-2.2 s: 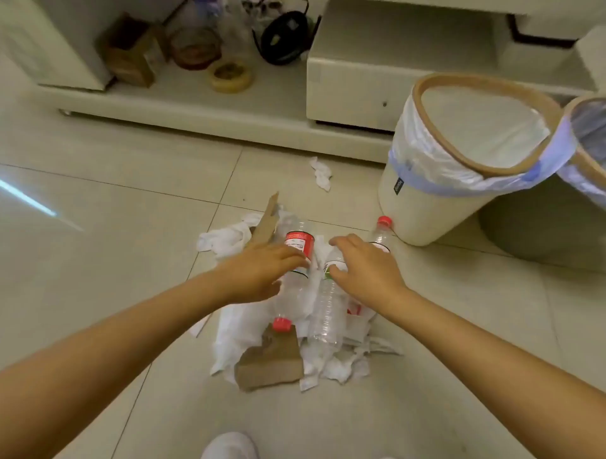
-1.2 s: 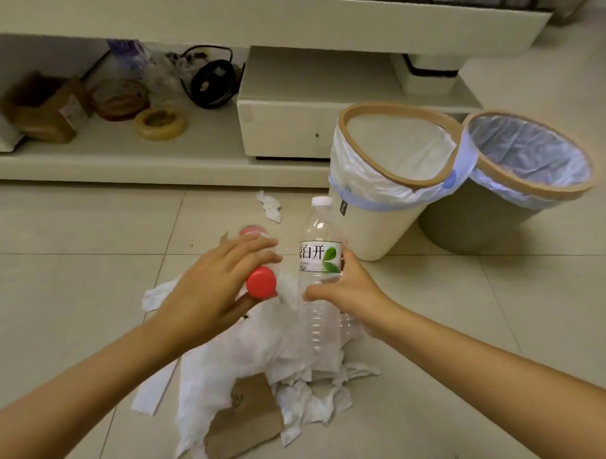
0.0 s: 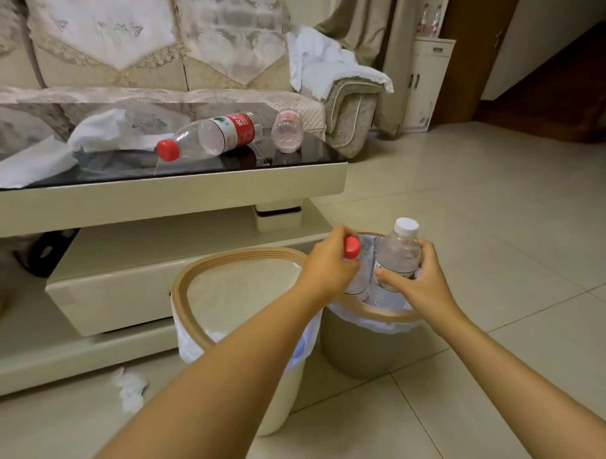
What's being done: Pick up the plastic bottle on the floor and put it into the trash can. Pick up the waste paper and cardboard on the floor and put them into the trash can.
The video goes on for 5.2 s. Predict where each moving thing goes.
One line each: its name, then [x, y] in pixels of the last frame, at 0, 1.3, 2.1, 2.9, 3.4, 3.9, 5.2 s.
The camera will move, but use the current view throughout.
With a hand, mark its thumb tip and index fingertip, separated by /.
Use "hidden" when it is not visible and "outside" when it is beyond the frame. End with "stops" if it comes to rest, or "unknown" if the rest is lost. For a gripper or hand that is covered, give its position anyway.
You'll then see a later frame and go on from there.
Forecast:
red-capped plastic bottle: [354, 274] [346, 291] stops
white-capped plastic bottle: [396, 265] hidden hidden hidden hidden hidden [369, 286]
white paper sheets: outside outside outside outside outside outside [229, 274]
left hand: [358, 260]/[356, 239] outside outside outside outside outside [201, 251]/[202, 250]
right hand: [375, 272]/[401, 240] [165, 447]/[159, 393] outside outside outside outside [258, 276]/[268, 281]

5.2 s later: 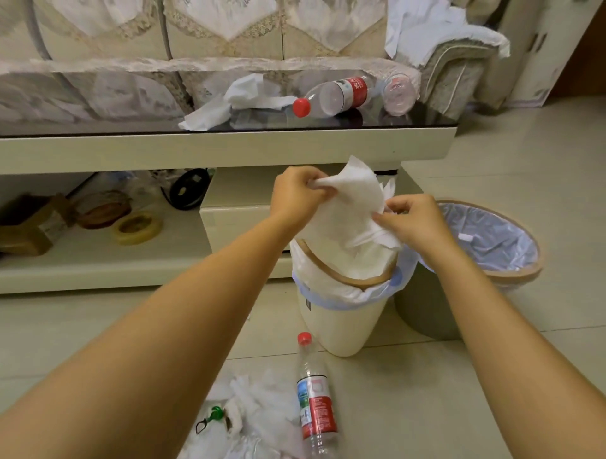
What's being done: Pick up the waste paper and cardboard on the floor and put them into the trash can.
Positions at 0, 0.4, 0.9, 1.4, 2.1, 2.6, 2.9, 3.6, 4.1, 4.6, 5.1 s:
white paper sheets: [348, 210] [350, 233] [353, 256] hidden hidden hidden hidden hidden hidden hidden hidden
cardboard strip with clear plastic film: [129, 440] [129, 440] [129, 440] [129, 440] [155, 402] [165, 391] [154, 399] [133, 403] [131, 392] [191, 300] [273, 246]
white tissue with green scrap: [218, 415] [218, 415] [218, 415] [218, 415] [218, 415] [218, 415] [214, 418] [212, 413] [215, 372] [283, 273] [357, 258]
left hand: [332, 187]/[332, 187] [327, 222]/[325, 204] [300, 232]/[305, 210] [248, 295]/[252, 269] [176, 422]/[162, 384] [149, 421]/[157, 403] [119, 428]/[135, 413] [101, 429]/[110, 428] [109, 406]/[122, 398] [175, 307]/[185, 286] [260, 244]/[270, 230]
right hand: [373, 214]/[378, 220] [373, 230]/[373, 226] [365, 228]/[360, 214] [287, 248]/[278, 242] [218, 413]/[211, 404] [206, 400]/[204, 359] [195, 402]/[178, 355] [199, 402]/[202, 406] [203, 359]/[206, 357] [289, 260]/[288, 253] [348, 240]/[352, 233]

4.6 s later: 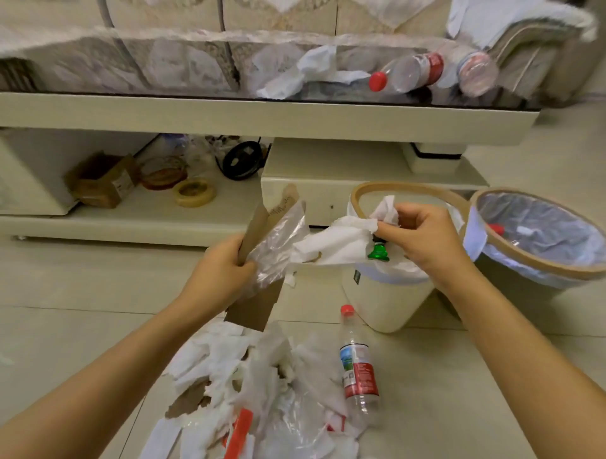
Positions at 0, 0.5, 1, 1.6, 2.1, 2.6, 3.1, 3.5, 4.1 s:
cardboard strip with clear plastic film: [270, 254] [348, 213] [423, 181] [390, 222] stops
white tissue with green scrap: [352, 240] [414, 237] hidden hidden hidden hidden hidden hidden hidden
crumpled white tissue wad: [263, 364] [263, 364] [263, 364] [263, 364] [263, 364] [250, 381] [216, 347] [210, 353] [220, 336]
white tissue with clear plastic wrap: [303, 393] [303, 393] [303, 393] [303, 393] [303, 393] [303, 393] [298, 386] [292, 388] [300, 339]
left hand: [258, 258]/[265, 241] [338, 209]/[348, 196] [413, 186]/[413, 162] [349, 215]/[350, 203] [244, 342]/[246, 322] [253, 417]/[269, 360] [212, 360]/[213, 351] [209, 360]/[211, 346] [225, 341]/[226, 325]
right hand: [369, 225]/[370, 218] [412, 217]/[414, 212] [426, 168]/[434, 159] [411, 211]/[422, 186] [299, 330]/[291, 309] [293, 392]/[280, 354] [286, 387]/[294, 342] [287, 377]/[282, 368] [299, 331]/[298, 316]

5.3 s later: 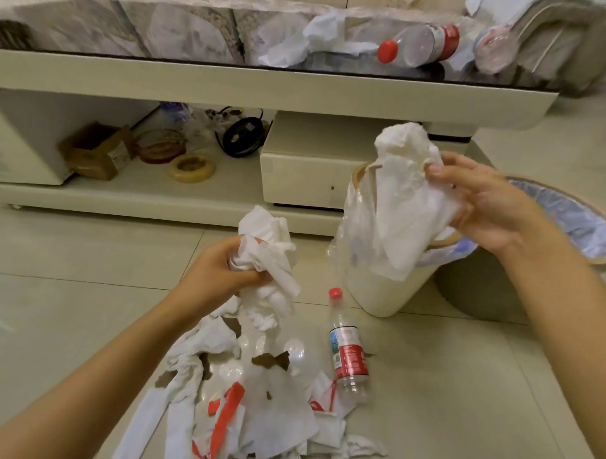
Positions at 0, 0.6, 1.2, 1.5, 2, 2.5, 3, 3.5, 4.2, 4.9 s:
crumpled white tissue wad: [265, 265] [271, 270] [300, 225] [383, 111] [396, 189] [387, 190] stops
white tissue with clear plastic wrap: [402, 201] [422, 189] [428, 207] [428, 207] [428, 207] hidden hidden hidden hidden hidden
white tissue with orange strip: [223, 419] [223, 419] [223, 419] [223, 419] [223, 419] [223, 419] [223, 419] [234, 422] [242, 421] [234, 398]
bunch of white paper scraps: [276, 412] [276, 412] [276, 412] [276, 412] [276, 412] [276, 412] [276, 412] [275, 415] [289, 379] [295, 335]
left hand: [272, 271]/[271, 251] [280, 275]/[280, 254] [311, 228]/[315, 210] [400, 117]/[391, 96] [418, 184]/[401, 158] [313, 234]/[318, 237] [227, 384]/[230, 363] outside/[244, 387] [236, 456]/[231, 393] [222, 396]/[209, 412]
right hand: [428, 170]/[416, 154] [430, 169]/[438, 157] [436, 145]/[428, 134] [462, 139]/[454, 130] [484, 153]/[478, 141] [398, 173]/[381, 169] [268, 366]/[261, 360] [269, 423]/[246, 397] [299, 367]/[290, 362] [313, 332]/[307, 321]

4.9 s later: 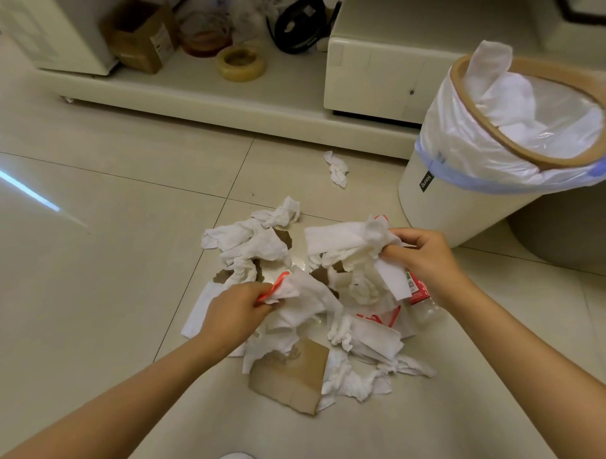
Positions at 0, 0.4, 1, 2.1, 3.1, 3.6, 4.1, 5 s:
white tissue with orange strip: [289, 301] [281, 268] [300, 250] outside [523, 141] stops
bunch of white paper scraps: [358, 251] [401, 197] [524, 95] [543, 107] hidden hidden hidden hidden
small white tissue piece: hidden hidden hidden hidden [493, 70] [488, 121] [447, 102] [475, 84]
left hand: [279, 297]/[266, 309] [276, 267]/[276, 240] [269, 245]/[297, 220] outside [449, 109]/[441, 99] [385, 156]/[382, 146] [378, 191]/[374, 183] [385, 188]/[381, 179]
right hand: [378, 251]/[373, 238] [421, 205]/[418, 189] [548, 100]/[549, 98] [594, 54]/[575, 70] [499, 105]/[483, 97] [477, 117]/[472, 132] [460, 110]/[458, 96] [522, 88]/[498, 88]

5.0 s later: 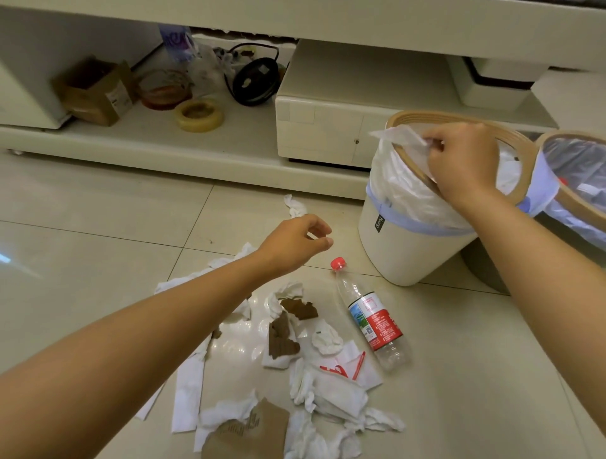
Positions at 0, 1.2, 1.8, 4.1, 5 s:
red-capped plastic bottle: [373, 317] [373, 317] [353, 315] [365, 342] [365, 342]
small white tissue piece: [405, 139] [436, 169] [436, 169] hidden hidden
brown cardboard scraps with tissue: [288, 325] [288, 325] [291, 324] [442, 171] [442, 171]
crumpled tissue with red-printed wrapper: [339, 357] [339, 357] [339, 357] [324, 372] [366, 245]
left hand: [333, 237]/[330, 227] [299, 307]/[297, 290] [279, 359]/[300, 288] [386, 153]/[383, 146] [293, 230]/[306, 227]
right hand: [442, 144]/[424, 143] [340, 308]/[330, 290] [347, 323]/[347, 277] [337, 380]/[317, 363] [367, 235]/[361, 213]

